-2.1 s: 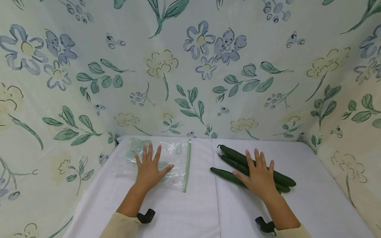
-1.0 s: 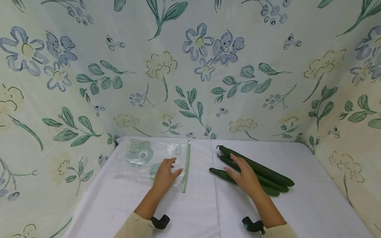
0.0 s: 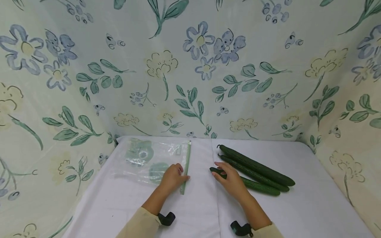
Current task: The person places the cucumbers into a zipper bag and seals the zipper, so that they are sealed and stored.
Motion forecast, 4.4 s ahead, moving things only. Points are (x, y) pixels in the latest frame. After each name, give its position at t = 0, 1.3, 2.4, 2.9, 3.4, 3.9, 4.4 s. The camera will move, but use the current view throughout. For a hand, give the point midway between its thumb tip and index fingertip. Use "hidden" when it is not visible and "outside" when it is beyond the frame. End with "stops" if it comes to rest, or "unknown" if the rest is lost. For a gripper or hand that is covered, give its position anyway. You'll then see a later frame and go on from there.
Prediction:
clear zipper bag with green seal: (154, 163) (164, 162) (166, 160) (162, 155) (160, 154) stops
left hand: (188, 176) (192, 171) (178, 157) (178, 157) (175, 159) stops
right hand: (216, 169) (200, 169) (204, 165) (218, 167) (236, 171) (246, 173) (256, 178)

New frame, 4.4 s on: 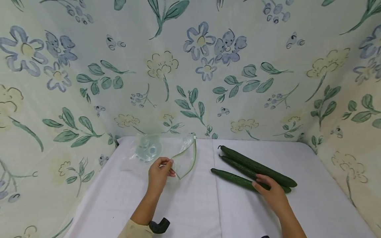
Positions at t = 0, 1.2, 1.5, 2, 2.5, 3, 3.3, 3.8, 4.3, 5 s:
clear zipper bag with green seal: (160, 155) (159, 154) (159, 155) (159, 155) (159, 155) (160, 155) (160, 156) (162, 156) (164, 156) (167, 158)
green cucumber: (246, 183) (245, 183) (246, 183) (246, 182) (240, 177) (234, 173) (229, 172) (221, 169) (214, 169) (204, 168)
left hand: (175, 162) (175, 162) (175, 162) (176, 162) (177, 163) (177, 163) (178, 162) (180, 164) (182, 165) (185, 167)
right hand: (257, 179) (266, 190) (266, 191) (266, 190) (261, 184) (257, 180) (251, 178) (242, 175) (233, 173) (224, 172)

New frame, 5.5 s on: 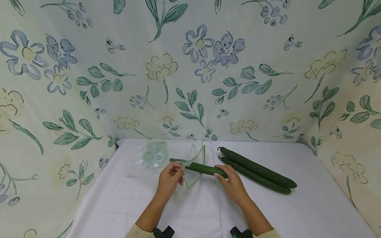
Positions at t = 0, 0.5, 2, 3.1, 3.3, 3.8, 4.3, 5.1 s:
green cucumber: (198, 167) (194, 165) (183, 164) (177, 168) (177, 168) (176, 162) stops
right hand: (217, 171) (212, 168) (201, 166) (199, 172) (198, 172) (199, 165) (198, 161) (205, 163)

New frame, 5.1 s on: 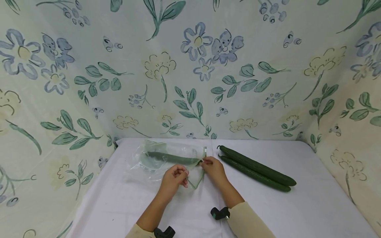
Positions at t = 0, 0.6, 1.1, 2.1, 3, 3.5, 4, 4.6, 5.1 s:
right hand: (204, 162) (209, 156) (219, 153) (248, 153) (272, 157) (280, 161) (285, 166) (280, 172) (279, 174)

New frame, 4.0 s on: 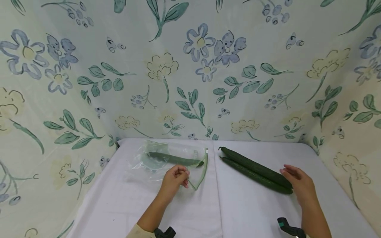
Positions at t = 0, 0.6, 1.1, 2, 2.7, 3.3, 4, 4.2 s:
thick dark green cucumber: (259, 167) (259, 166) (259, 166) (259, 165) (260, 161) (256, 164) (253, 170) (251, 172)
right hand: (287, 168) (282, 174) (281, 176) (283, 174) (285, 171) (281, 173) (278, 178) (276, 179)

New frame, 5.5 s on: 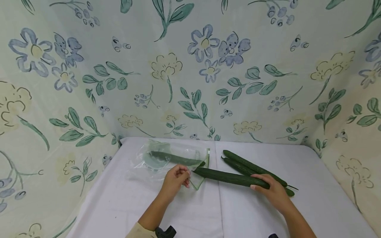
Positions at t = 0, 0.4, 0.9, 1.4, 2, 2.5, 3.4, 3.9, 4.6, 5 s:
thick dark green cucumber: (228, 177) (222, 175) (217, 174) (211, 173) (206, 171) (201, 170) (193, 169) (193, 169) (190, 167) (186, 166)
right hand: (254, 180) (249, 179) (243, 178) (237, 176) (231, 175) (225, 175) (217, 173) (218, 173) (214, 173) (209, 172)

